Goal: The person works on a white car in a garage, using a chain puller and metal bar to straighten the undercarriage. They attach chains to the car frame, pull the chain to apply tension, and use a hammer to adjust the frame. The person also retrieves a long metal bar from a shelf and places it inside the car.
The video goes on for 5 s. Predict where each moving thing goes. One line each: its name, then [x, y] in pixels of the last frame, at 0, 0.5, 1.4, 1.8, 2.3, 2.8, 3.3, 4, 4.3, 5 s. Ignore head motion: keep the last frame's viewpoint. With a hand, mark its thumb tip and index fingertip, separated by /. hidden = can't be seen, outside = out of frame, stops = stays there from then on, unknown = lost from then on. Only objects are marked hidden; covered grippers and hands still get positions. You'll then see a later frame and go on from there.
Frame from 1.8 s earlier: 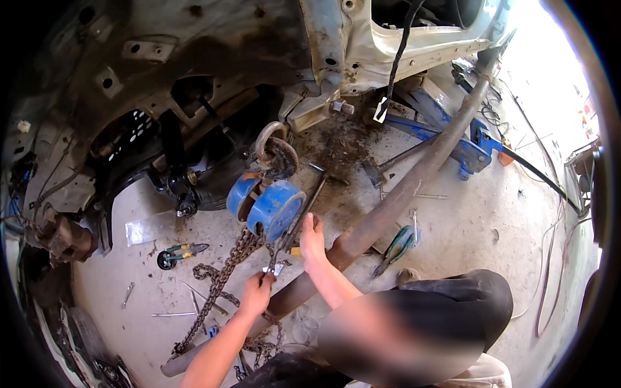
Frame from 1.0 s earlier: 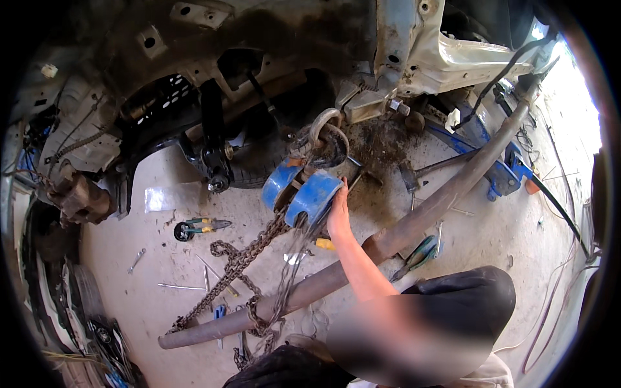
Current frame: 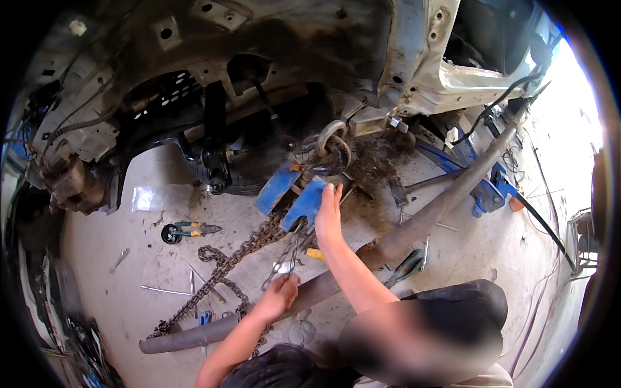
blue chain hoist: [294, 197] [296, 198] [283, 200] [277, 201] [280, 199] [284, 199] [283, 203] [286, 200] [282, 200] [289, 211]
metal pull chain: [288, 267] [267, 289] [279, 258] [259, 274] [264, 281] [270, 267] [257, 293] [253, 296] [248, 283] [232, 346]
left hand: [292, 277]/[297, 288] outside [296, 265]/[285, 250] [218, 343]/[220, 342] outside [300, 281]/[287, 260] [221, 353]/[225, 363] [201, 359]/[192, 348] [281, 274]/[272, 263] outside
right hand: [331, 185]/[339, 186] [333, 185]/[340, 188] [315, 189]/[329, 188] [317, 189]/[326, 192] [318, 188]/[328, 190] [323, 190]/[331, 193] [327, 192]/[330, 195] [328, 194]/[333, 193] [324, 192]/[328, 192] [314, 223]/[332, 231]

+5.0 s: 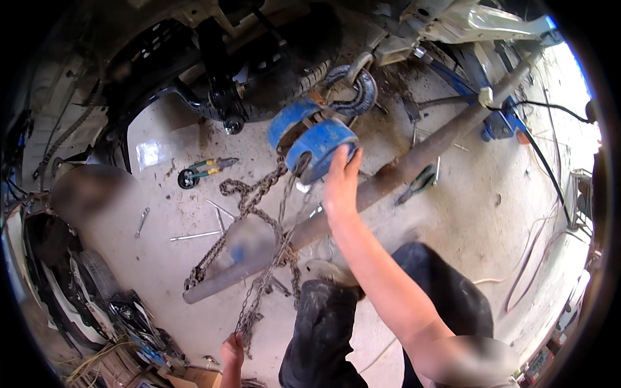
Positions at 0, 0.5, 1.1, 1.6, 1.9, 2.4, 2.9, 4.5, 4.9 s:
blue chain hoist: [312, 139] [306, 122] [326, 116] [323, 113] [319, 115] [322, 111] [315, 107] [313, 114] [319, 125]
metal pull chain: [267, 272] [266, 281] [258, 310] [255, 291] [247, 316] [234, 310] [233, 325] [235, 321] [227, 306]
left hand: [240, 334]/[238, 342] [231, 387]/outside [213, 351]/[210, 349] [249, 312]/[251, 316] [223, 365]/[221, 361] [218, 326]/[219, 326] [220, 347]/[220, 351] [215, 324]/[221, 327] [221, 334]/[224, 336]
right hand: [342, 151]/[356, 153] [265, 274]/[281, 267] [251, 323]/[253, 323] [227, 375]/[228, 372] [261, 312]/[252, 307] [215, 341]/[218, 341] [226, 357]/[230, 353] [210, 352]/[214, 352] [197, 381]/[203, 381]

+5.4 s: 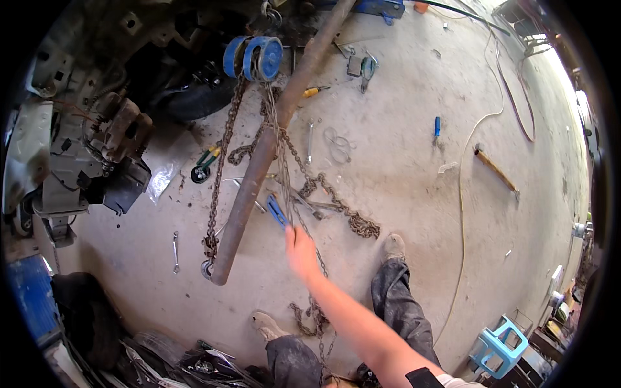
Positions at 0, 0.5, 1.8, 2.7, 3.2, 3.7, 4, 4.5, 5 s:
blue chain hoist: [254, 57] [252, 57] [247, 57] [239, 57] [238, 56] [242, 52] [231, 55] [228, 58] [224, 56]
metal pull chain: [293, 228] [288, 245] [281, 283] [261, 231] [259, 271] [240, 268] [236, 229] [232, 248] [222, 243]
left hand: [341, 381]/[337, 385] [285, 251]/[296, 260] [289, 319]/[288, 327] [256, 234]/[270, 241] [279, 349]/[279, 356] [227, 336]/[228, 338] [229, 236]/[239, 240] [246, 251]/[240, 262] [228, 298]/[225, 303]
right hand: [288, 227]/[292, 234] outside/[318, 387] [313, 353]/[311, 346] [278, 370]/[281, 372] [282, 211]/[266, 216] [234, 290]/[237, 304] [234, 362]/[237, 366] [257, 221]/[251, 220] [219, 257]/[217, 274]

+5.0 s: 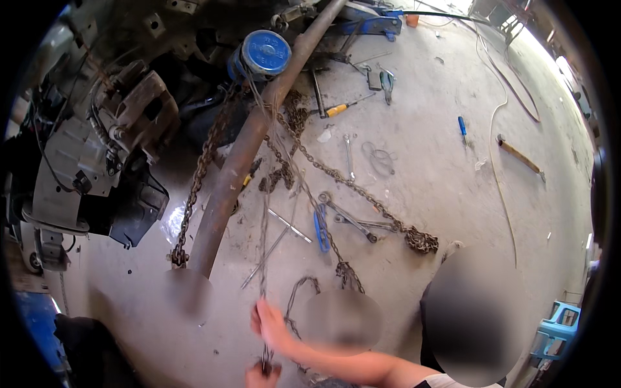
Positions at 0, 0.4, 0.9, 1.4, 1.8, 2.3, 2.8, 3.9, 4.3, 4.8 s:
blue chain hoist: [261, 55] [261, 57] [259, 57] [255, 62] [259, 64] [256, 55] [247, 67] [253, 67] [254, 55] [256, 65]
metal pull chain: [264, 281] [267, 282] [236, 317] [270, 261] [262, 279] [254, 283] [267, 264] [261, 285] [242, 306] [278, 260]
left hand: [277, 350]/[271, 357] [250, 245]/[267, 247] [245, 346]/[243, 354] [239, 302]/[249, 300] [269, 238]/[263, 254] [260, 367]/[256, 371] [273, 210]/[269, 221] [275, 229]/[266, 231] outside [267, 201]/[291, 210]
right hand: [262, 299]/[259, 321] [263, 333]/[269, 348] [276, 331]/[271, 339] [276, 250]/[262, 265] [261, 297]/[261, 313] [258, 282]/[241, 284] [265, 289]/[265, 306] [258, 304]/[260, 319] [268, 375]/[264, 373] [278, 271]/[271, 289]

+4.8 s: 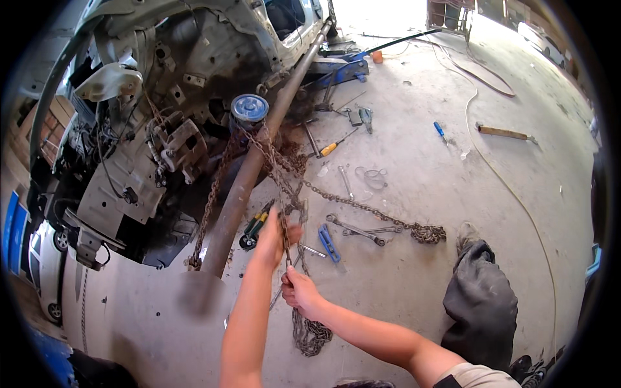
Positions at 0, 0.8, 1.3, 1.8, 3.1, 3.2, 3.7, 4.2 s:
metal pull chain: [287, 257] [286, 279] [277, 303] [293, 272] [288, 231] [286, 222] [281, 283] [280, 264]
left hand: [272, 208]/[294, 219] [294, 341]/[299, 349] [284, 278]/[274, 283] [297, 316]/[308, 330] [276, 181]/[290, 193] [282, 180]/[277, 193] [298, 300]/[293, 310] [298, 307]/[289, 310]
right hand: [288, 268]/[285, 285] [284, 269]/[273, 278] [282, 331]/[288, 346] [295, 261]/[282, 269] [291, 239]/[286, 256] [287, 230]/[284, 251] [306, 289]/[289, 305] [275, 214]/[272, 229]

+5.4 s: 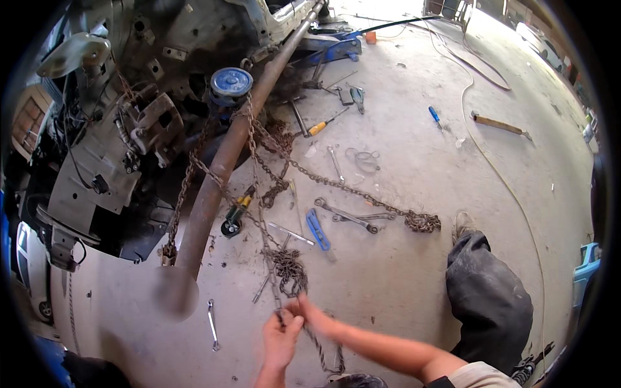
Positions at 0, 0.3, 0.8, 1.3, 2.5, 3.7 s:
metal pull chain: [277, 296] [284, 239] [289, 289] [288, 282] [289, 216] [276, 209]
left hand: [298, 320]/[289, 326] [259, 251]/[291, 256] [294, 270]/[283, 274] [280, 307]/[297, 324] [252, 203]/[292, 213] [278, 168]/[272, 182]
right hand: [302, 294]/[280, 315] [288, 216]/[278, 234] [292, 312]/[295, 328] [286, 261]/[273, 263] [287, 213]/[282, 236] [280, 225]/[278, 246]

